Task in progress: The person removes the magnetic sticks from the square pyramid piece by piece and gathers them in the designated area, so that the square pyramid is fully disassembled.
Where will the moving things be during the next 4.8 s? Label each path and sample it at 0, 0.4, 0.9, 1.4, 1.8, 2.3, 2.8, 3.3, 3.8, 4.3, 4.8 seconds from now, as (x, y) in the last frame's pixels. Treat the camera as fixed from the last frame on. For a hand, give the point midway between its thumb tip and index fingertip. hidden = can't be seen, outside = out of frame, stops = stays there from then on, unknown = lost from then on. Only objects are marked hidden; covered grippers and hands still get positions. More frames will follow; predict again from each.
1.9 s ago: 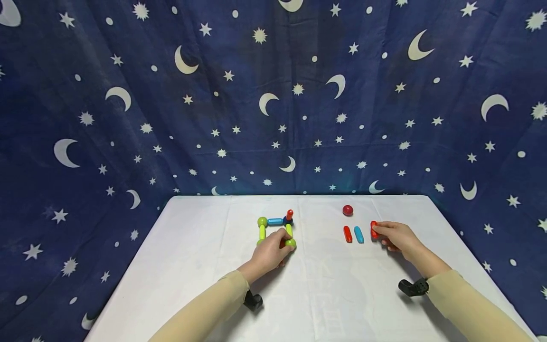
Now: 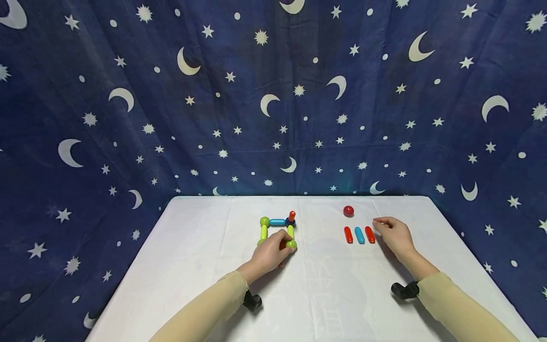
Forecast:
red magnetic stick: (292, 216) (302, 223) (306, 230) (307, 232) (305, 236) (304, 237) (303, 236) (303, 236) (323, 230) (384, 228) (382, 233)
dark blue magnetic ball: (291, 222) (301, 229) (304, 235) (304, 241) (297, 246) stops
light blue magnetic stick: (278, 222) (288, 226) (293, 231) stops
green and red magnetic stick-and-ball frame: (277, 235) (284, 238) (286, 241) (284, 239) (282, 235) stops
left hand: (295, 247) (300, 254) (300, 261) (289, 254) (280, 245) (296, 247) stops
right hand: (377, 223) (335, 224) (306, 232) (308, 234) (308, 236) (307, 238) (306, 237) (306, 237) (327, 229) (388, 228) (385, 233)

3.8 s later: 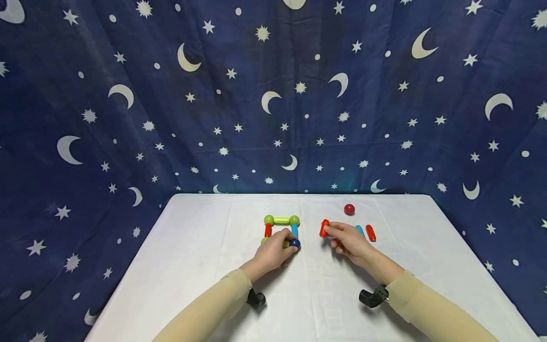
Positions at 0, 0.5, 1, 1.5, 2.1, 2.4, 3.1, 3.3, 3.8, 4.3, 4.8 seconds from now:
red magnetic stick: (324, 228) (385, 227) (383, 232) stops
left hand: (298, 247) (298, 247) (298, 247) (298, 247) (298, 247) (298, 248) (289, 239) (288, 241) (290, 246) stops
right hand: (328, 228) (389, 227) (386, 232) (385, 232) (390, 227) (391, 228) (391, 220) (368, 215) (302, 245) stops

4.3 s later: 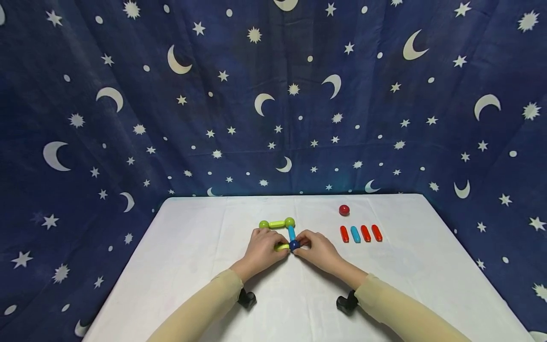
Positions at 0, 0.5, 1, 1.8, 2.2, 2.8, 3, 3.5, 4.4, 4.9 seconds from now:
dark blue magnetic ball: (295, 245) (295, 246) (295, 246) (295, 246) (299, 243) (306, 236) (306, 234) (301, 236) stops
green and red magnetic stick-and-ball frame: (277, 236) (276, 236) (276, 236) (277, 236) (274, 237) (269, 241) (269, 246) (272, 261) (274, 268) (273, 269)
left hand: (289, 249) (289, 249) (289, 249) (289, 250) (286, 254) (278, 264) (281, 269) (304, 286) (290, 239) (291, 239)
right hand: (296, 249) (296, 249) (296, 249) (296, 249) (300, 246) (305, 239) (305, 236) (301, 235) stops

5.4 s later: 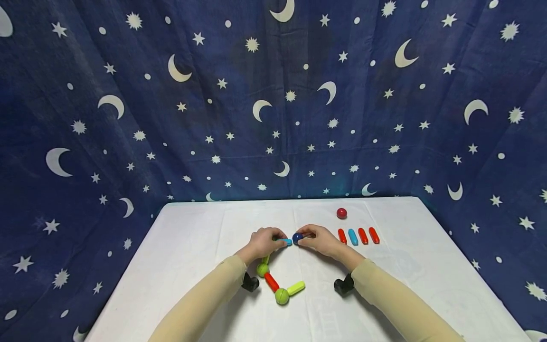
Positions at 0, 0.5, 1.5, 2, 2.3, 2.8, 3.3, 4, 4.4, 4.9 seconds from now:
dark blue magnetic ball: (297, 238) (318, 216) (355, 210) stops
right hand: (299, 238) (320, 216) (359, 211) stops

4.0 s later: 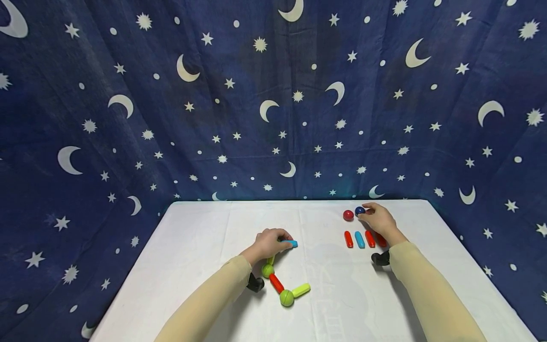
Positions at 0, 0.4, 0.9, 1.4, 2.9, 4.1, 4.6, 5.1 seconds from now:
right hand: (365, 211) (366, 213) (366, 214) (366, 214) (302, 250) stops

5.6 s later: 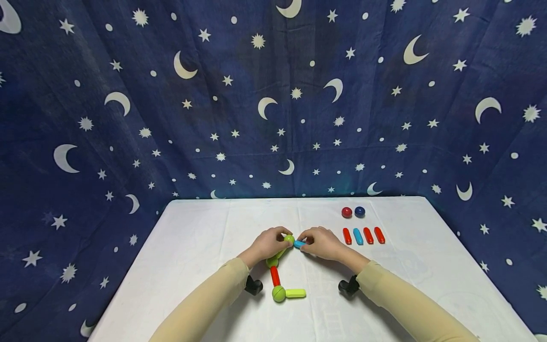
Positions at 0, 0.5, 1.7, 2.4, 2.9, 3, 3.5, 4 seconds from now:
light blue magnetic stick: (301, 245) (310, 236) (391, 233) stops
right hand: (301, 248) (312, 238) (395, 232) (394, 233) (394, 233) (395, 232) (390, 217) (323, 235)

